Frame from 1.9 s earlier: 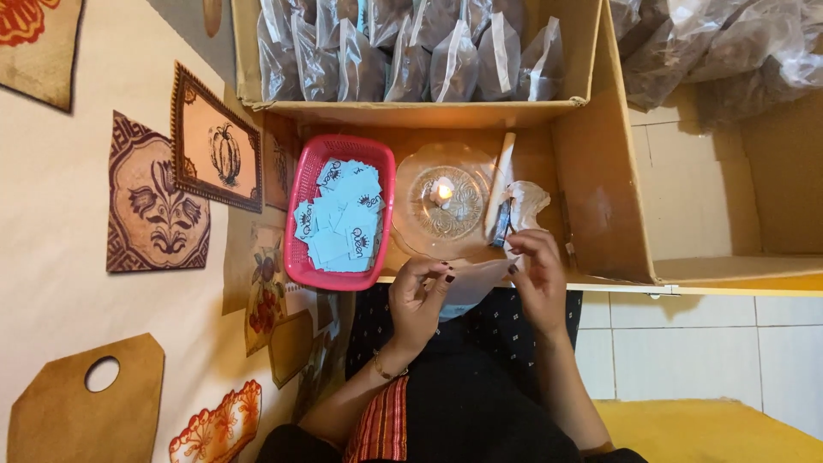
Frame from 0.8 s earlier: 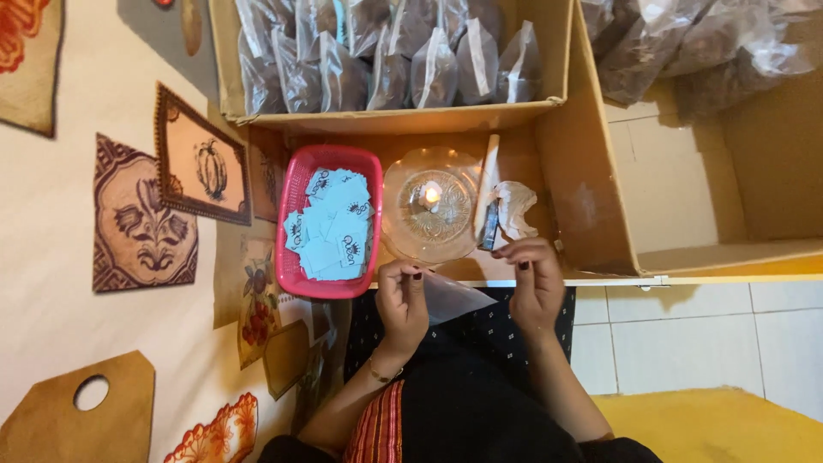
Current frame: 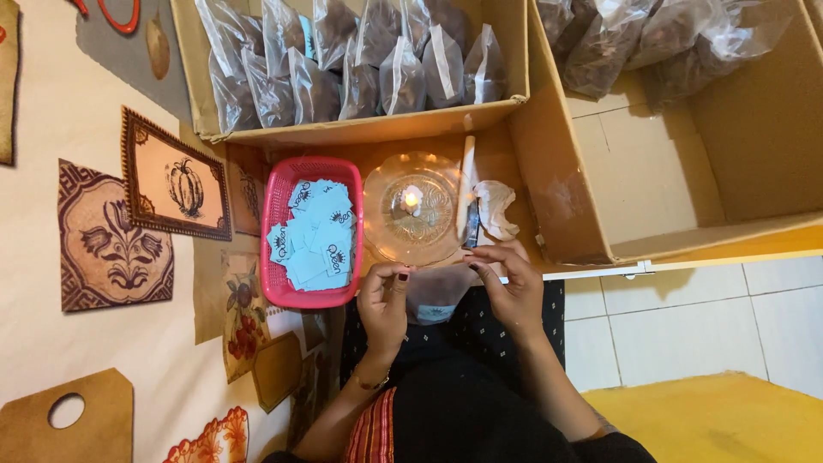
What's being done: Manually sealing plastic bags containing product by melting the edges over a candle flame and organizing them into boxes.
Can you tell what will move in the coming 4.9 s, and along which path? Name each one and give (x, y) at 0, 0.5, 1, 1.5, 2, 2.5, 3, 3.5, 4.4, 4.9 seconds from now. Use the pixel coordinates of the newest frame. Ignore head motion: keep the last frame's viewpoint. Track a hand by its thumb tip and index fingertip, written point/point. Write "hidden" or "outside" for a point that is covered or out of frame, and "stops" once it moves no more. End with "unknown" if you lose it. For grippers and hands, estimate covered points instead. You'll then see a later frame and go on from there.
clear plastic product bag with blue Queen label: (437, 291) (442, 292) (447, 283) (439, 268) (440, 265) (445, 260) (445, 259) (440, 263) (433, 278) (435, 280)
left hand: (403, 266)/(409, 269) (401, 272)/(404, 269) (435, 255)/(435, 249) (418, 232)/(418, 231) (414, 223)/(415, 227) (410, 217)/(413, 220) (406, 218)/(411, 220) (399, 224)/(404, 224) (411, 257)/(415, 259) (415, 260)/(417, 258)
right hand: (471, 260)/(472, 250) (478, 262)/(482, 249) (451, 241)/(450, 226) (450, 223)/(447, 218) (445, 215)/(442, 210) (446, 208)/(444, 191) (437, 200)/(447, 183) (428, 203)/(439, 185) (435, 248)/(431, 241) (439, 251)/(435, 245)

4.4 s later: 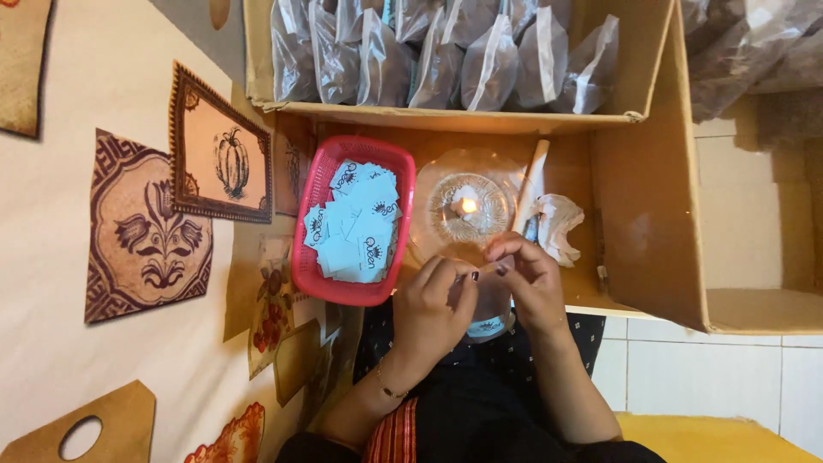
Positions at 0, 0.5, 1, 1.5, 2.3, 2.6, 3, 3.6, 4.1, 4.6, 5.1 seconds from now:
clear plastic product bag with blue Queen label: (489, 301) (491, 304) (491, 291) (486, 280) (502, 272) (498, 272) (490, 273) (468, 277) (484, 274) (502, 270) (483, 275)
left hand: (469, 274)/(474, 278) (475, 280)/(479, 279) (478, 254)/(479, 249) (438, 238)/(445, 229) (453, 221)/(450, 206) (447, 221)/(442, 210) (435, 224)/(430, 215) (413, 233)/(405, 226) (431, 225)/(425, 217) (454, 217)/(450, 210) (429, 228)/(421, 219)
right hand: (494, 266)/(490, 256) (498, 269)/(495, 261) (500, 241)/(499, 243) (510, 219)/(504, 227) (537, 210)/(530, 213) (527, 211)/(521, 214) (519, 209)/(511, 212) (493, 214)/(485, 220) (512, 215)/(505, 220) (539, 212)/(531, 218) (510, 211)/(503, 216)

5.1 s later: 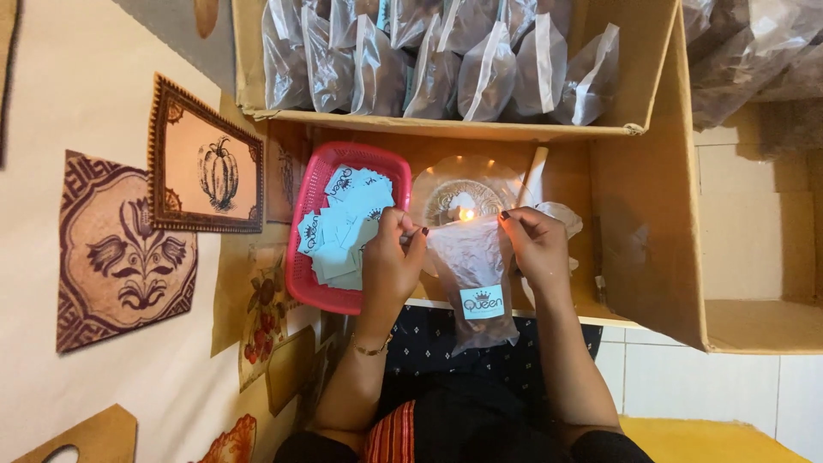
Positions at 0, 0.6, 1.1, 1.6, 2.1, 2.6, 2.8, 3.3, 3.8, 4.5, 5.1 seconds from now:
clear plastic product bag with blue Queen label: (476, 283) (476, 286) (491, 281) (499, 283) (495, 295) (517, 305) (520, 311) (519, 318) (513, 321) (507, 316) (524, 322)
left hand: (422, 234)/(413, 225) (429, 241)/(416, 229) (449, 226)/(429, 211) (465, 237)/(443, 223) (452, 269)/(449, 280) (472, 277)/(474, 282) (483, 285)/(484, 288) (479, 300)/(482, 300) (470, 299)/(480, 305) (466, 299)/(470, 292) (517, 308)/(516, 308)
right hand: (504, 218)/(497, 224) (503, 223)/(494, 230) (531, 221)/(524, 228) (546, 232)/(541, 234) (557, 269)/(567, 273) (560, 297)/(569, 291) (564, 301)/(572, 294) (565, 305)/(569, 299) (571, 306)/(567, 309) (550, 298)/(564, 286) (545, 308)/(548, 298)

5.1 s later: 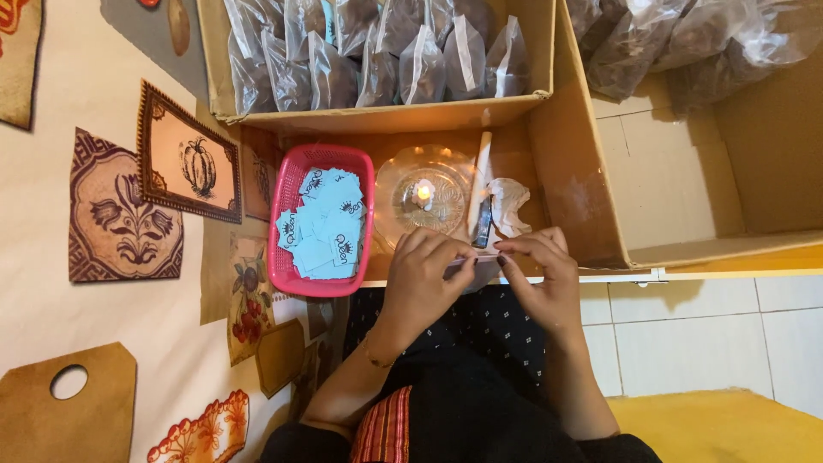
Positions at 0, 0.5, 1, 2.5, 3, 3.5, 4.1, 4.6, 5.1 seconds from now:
clear plastic product bag with blue Queen label: (480, 270) (478, 276) (479, 273) (471, 282) (468, 277) (458, 277) (441, 276) stops
left hand: (471, 258)/(469, 257) (476, 265)/(471, 265) (462, 264)/(462, 265) (464, 275)/(466, 274) (455, 276)/(454, 273) (432, 278)/(432, 275) (396, 282)/(395, 278) (394, 277)/(394, 274) (407, 272)/(414, 268)
right hand: (497, 257)/(497, 246) (495, 260)/(494, 262) (512, 260)/(509, 257) (479, 271)/(479, 270) (481, 270)/(478, 270) (486, 268)/(485, 268) (477, 270)/(476, 271) (477, 270)/(473, 268) (486, 262)/(476, 255)

